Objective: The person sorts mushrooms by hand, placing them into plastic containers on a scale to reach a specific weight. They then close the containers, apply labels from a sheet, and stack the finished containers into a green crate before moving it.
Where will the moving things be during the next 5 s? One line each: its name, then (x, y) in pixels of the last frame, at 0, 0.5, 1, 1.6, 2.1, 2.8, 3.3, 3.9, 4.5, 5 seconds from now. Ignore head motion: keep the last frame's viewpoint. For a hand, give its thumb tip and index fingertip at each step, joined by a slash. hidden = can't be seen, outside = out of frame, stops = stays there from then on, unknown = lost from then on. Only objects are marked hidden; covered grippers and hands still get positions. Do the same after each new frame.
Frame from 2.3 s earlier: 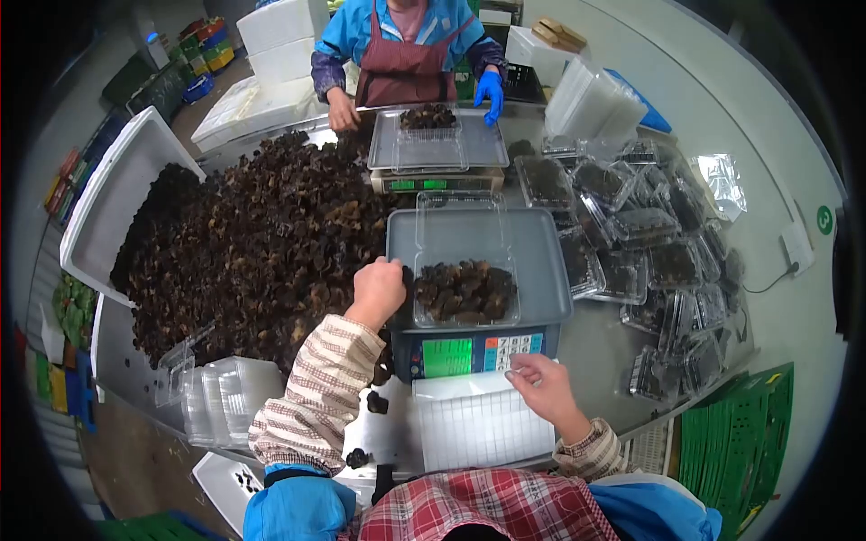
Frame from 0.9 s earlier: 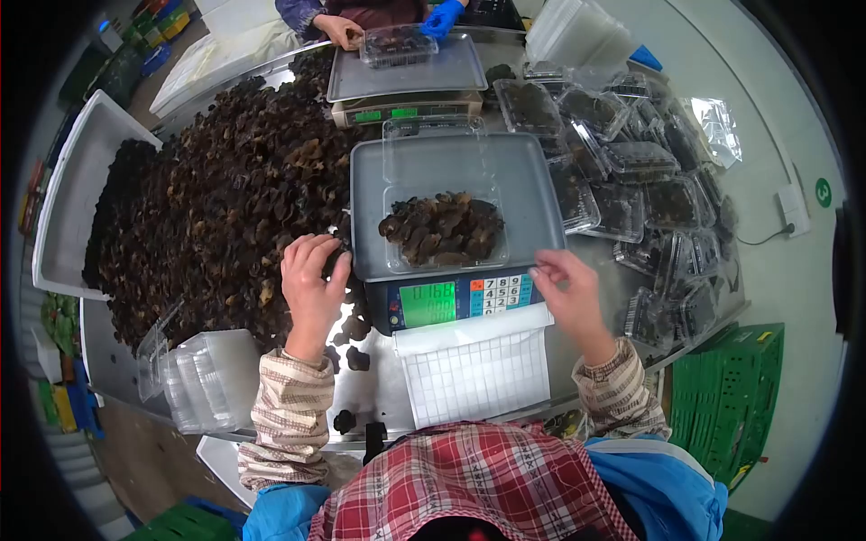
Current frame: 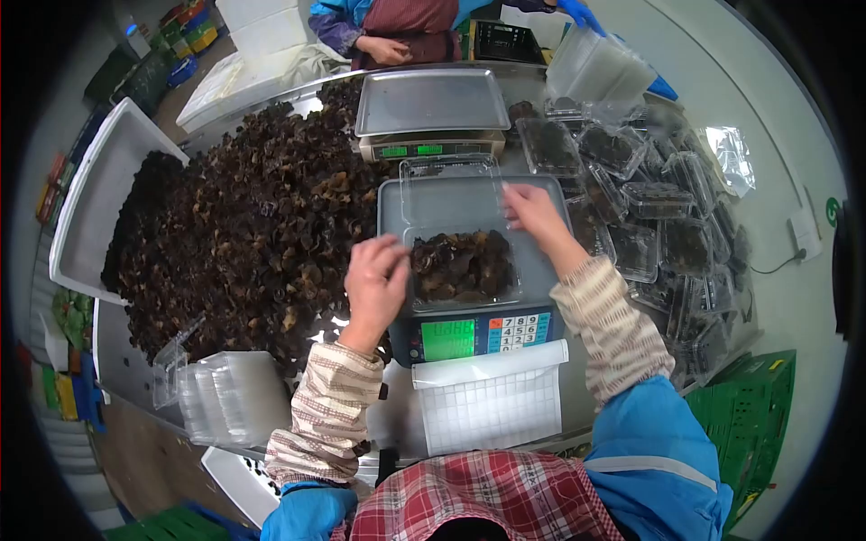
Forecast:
clear clamshell container: (459, 250) (470, 261) (465, 262) (490, 261) hidden hidden hidden hidden hidden hidden
clear clamshell container: hidden hidden hidden hidden hidden (215, 401) (190, 394) (459, 248) stops
clear clamshell container: (175, 365) (175, 365) (175, 365) (175, 365) (175, 365) (175, 365) (175, 365) (175, 365) (175, 365) (176, 304)
handful of dark mushrooms: hidden hidden hidden hidden hidden (284, 244) (293, 157) (429, 249) (465, 264) (465, 264)
left hand: (403, 261)/(403, 250) (411, 295)/(410, 287) (418, 303)/(418, 292) (427, 302)/(428, 288) (241, 382)/(221, 372) (249, 414)/(243, 414) (194, 417)/(200, 414) (445, 332)/(453, 313) (208, 319)/(181, 299) (185, 312)/(183, 323)
right hand: (501, 186)/(501, 198) (539, 271)/(530, 247) (523, 291)/(523, 254) (553, 272)/(541, 255) (453, 272)/(455, 241) (281, 254)/(270, 242) (279, 192)/(287, 151) (446, 263)/(423, 244) (509, 276)/(495, 219) (534, 336)/(538, 314)

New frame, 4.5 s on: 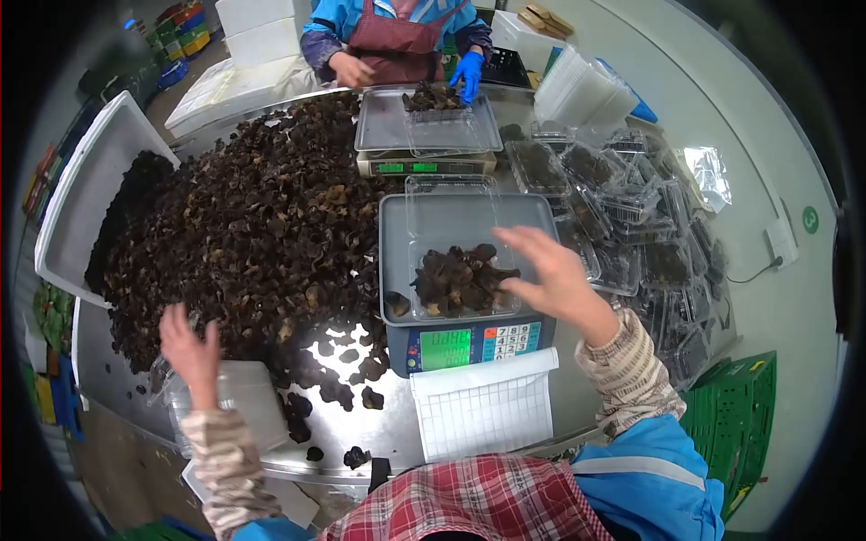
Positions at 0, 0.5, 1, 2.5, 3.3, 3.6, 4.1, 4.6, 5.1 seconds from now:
clear clamshell container: (456, 260) (456, 260) (456, 260) (456, 260) (456, 260) (460, 255) (465, 269) (596, 193) hidden
clear clamshell container: (165, 368) (170, 308) (260, 266) stops
left hand: (203, 326)/(176, 303) (179, 317)/(176, 328) (389, 302)/(389, 286) (363, 446)/(360, 439) (436, 312)/(421, 289) (438, 305)/(430, 285) (425, 310)/(416, 293) (405, 303)/(397, 284) (289, 317)/(280, 317)
right hand: (512, 285)/(502, 232) (532, 341)/(534, 321) (413, 416)/(405, 394) (453, 433)/(449, 419) (559, 273)/(555, 267) (518, 176)/(493, 192) (521, 291)/(518, 252) (601, 269)/(597, 248) (296, 299)/(314, 273)

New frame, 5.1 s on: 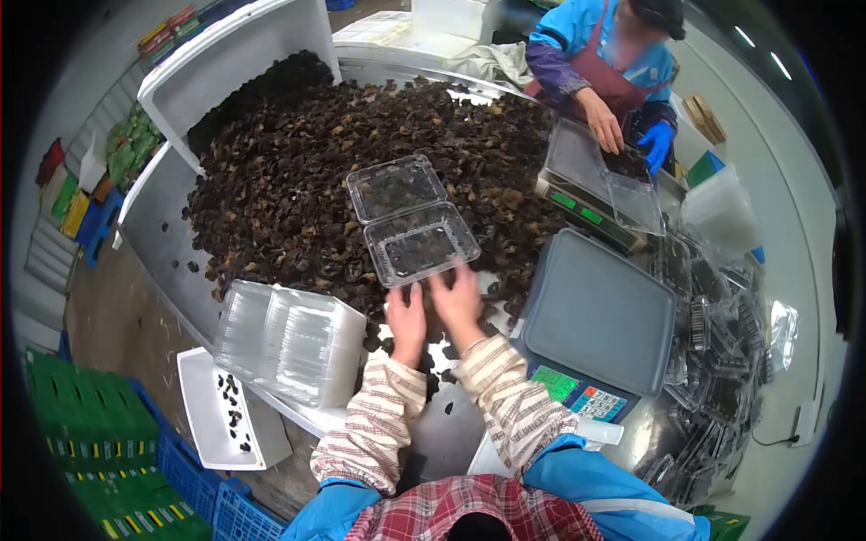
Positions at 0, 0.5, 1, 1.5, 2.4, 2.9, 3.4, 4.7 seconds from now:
clear clamshell container: (411, 219) (411, 219) (410, 232) (579, 279) (611, 302) stops
handful of dark mushrooms: (432, 308) (437, 251) (411, 257) (578, 303) (611, 322) stops
left hand: (418, 287)/(402, 282) (436, 251)/(422, 239) (382, 262)/(364, 253) (542, 268)/(528, 269) (461, 388)/(473, 365) (425, 460)/(414, 439) (424, 471)/(423, 460) (462, 368)/(472, 353)
right hand: (434, 275)/(459, 258) (450, 239)/(460, 226) (445, 255)/(460, 247) (618, 296)/(622, 287) (600, 417)/(606, 407) (643, 383)/(643, 374) (613, 316)/(612, 307) (664, 342)/(658, 339)

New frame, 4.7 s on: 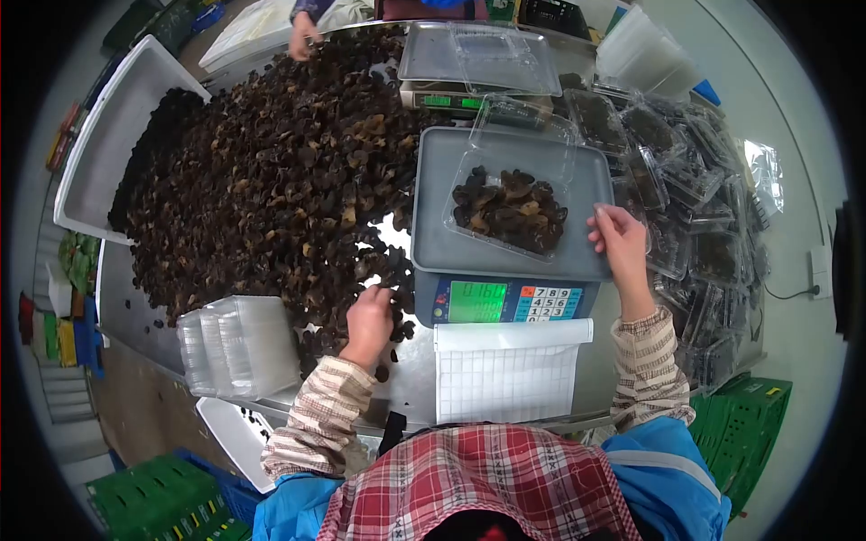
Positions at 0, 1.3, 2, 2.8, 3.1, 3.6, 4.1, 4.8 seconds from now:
clear clamshell container: hidden hidden hidden hidden hidden hidden (211, 359) (495, 208)
handful of dark mushrooms: hidden hidden hidden (304, 223) (303, 215) (317, 235) (333, 238) (517, 175)
left hand: (388, 311)/(390, 292) (431, 191)/(438, 210) (449, 228)/(453, 213) (266, 232)/(239, 242) (283, 217)/(285, 216) (269, 260)/(246, 247) (257, 359)/(255, 362) (466, 274)/(467, 269)
right hand: (598, 211)/(594, 209) (580, 132)/(565, 145) (558, 243)/(560, 205) (331, 176)/(363, 148) (293, 205)/(319, 192) (321, 204)/(332, 191) (313, 199)/(314, 195) (494, 189)/(506, 156)

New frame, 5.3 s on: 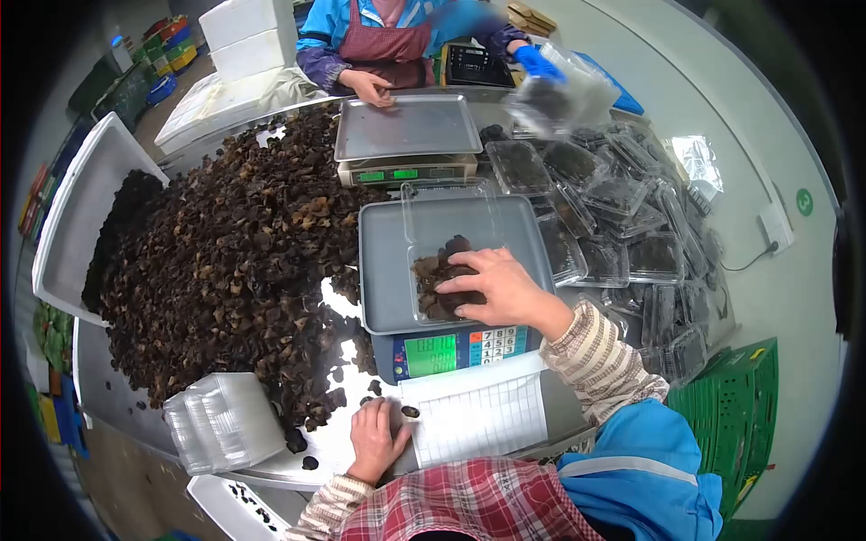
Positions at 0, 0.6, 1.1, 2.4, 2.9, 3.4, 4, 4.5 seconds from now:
clear clamshell container: (453, 264) (453, 264) (453, 264) (455, 261) (461, 278) (493, 293) (649, 396) (656, 391)
left hand: (407, 426)/(390, 402) (349, 410)/(345, 409) (364, 414)/(360, 413) (339, 382)/(336, 377) (408, 307)/(410, 309) (464, 358)/(460, 344) (593, 327)/(591, 295) (601, 322)/(594, 314)
right hand: (465, 311)/(444, 290) (524, 345)/(527, 334) (460, 363)/(472, 359) (515, 213)/(511, 218) (523, 294)/(515, 275) (567, 337)/(560, 307) (674, 397)/(664, 390) (677, 387)/(672, 380)

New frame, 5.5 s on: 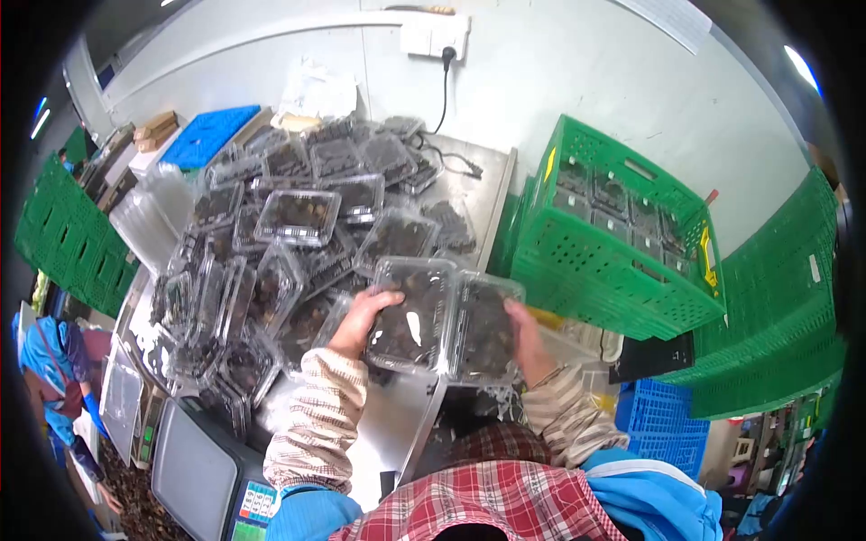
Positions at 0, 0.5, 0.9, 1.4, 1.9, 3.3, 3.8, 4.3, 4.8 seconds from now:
clear clamshell container: (410, 314) (575, 171) (606, 173) (637, 187) (618, 180) hidden hidden hidden hidden
clear clamshell container: (484, 329) (652, 196) (683, 199) (681, 213) (673, 232) hidden hidden hidden hidden
clear clamshell container: (476, 349) (614, 197) (660, 194) (671, 214) (671, 214) hidden hidden hidden hidden
clear clamshell container: (403, 335) (516, 190) (574, 180) (551, 179) (551, 179) hidden hidden hidden hidden
pair of filled clamshell containers: hidden hidden hidden hidden hidden (432, 223) (418, 252) (453, 277) (438, 290)
clear clamshell container: (311, 329) hidden hidden hidden hidden (366, 309) (372, 313) (400, 332) (382, 393)
left hand: (391, 293)/(395, 295) (551, 149)/(553, 153) (601, 154)/(600, 164) (631, 215)/(641, 190) (622, 203)/(623, 183) (343, 290)/(335, 290) (357, 276)/(329, 281) (375, 288)/(359, 310) (352, 350)/(360, 352)
right hand: (508, 302)/(489, 297) (670, 171)/(644, 163) (702, 190)/(691, 185) (695, 200)/(689, 203) (685, 213)/(691, 215) (458, 214)/(455, 212) (433, 256)/(445, 243) (467, 275)/(467, 268) (463, 280)/(447, 273)

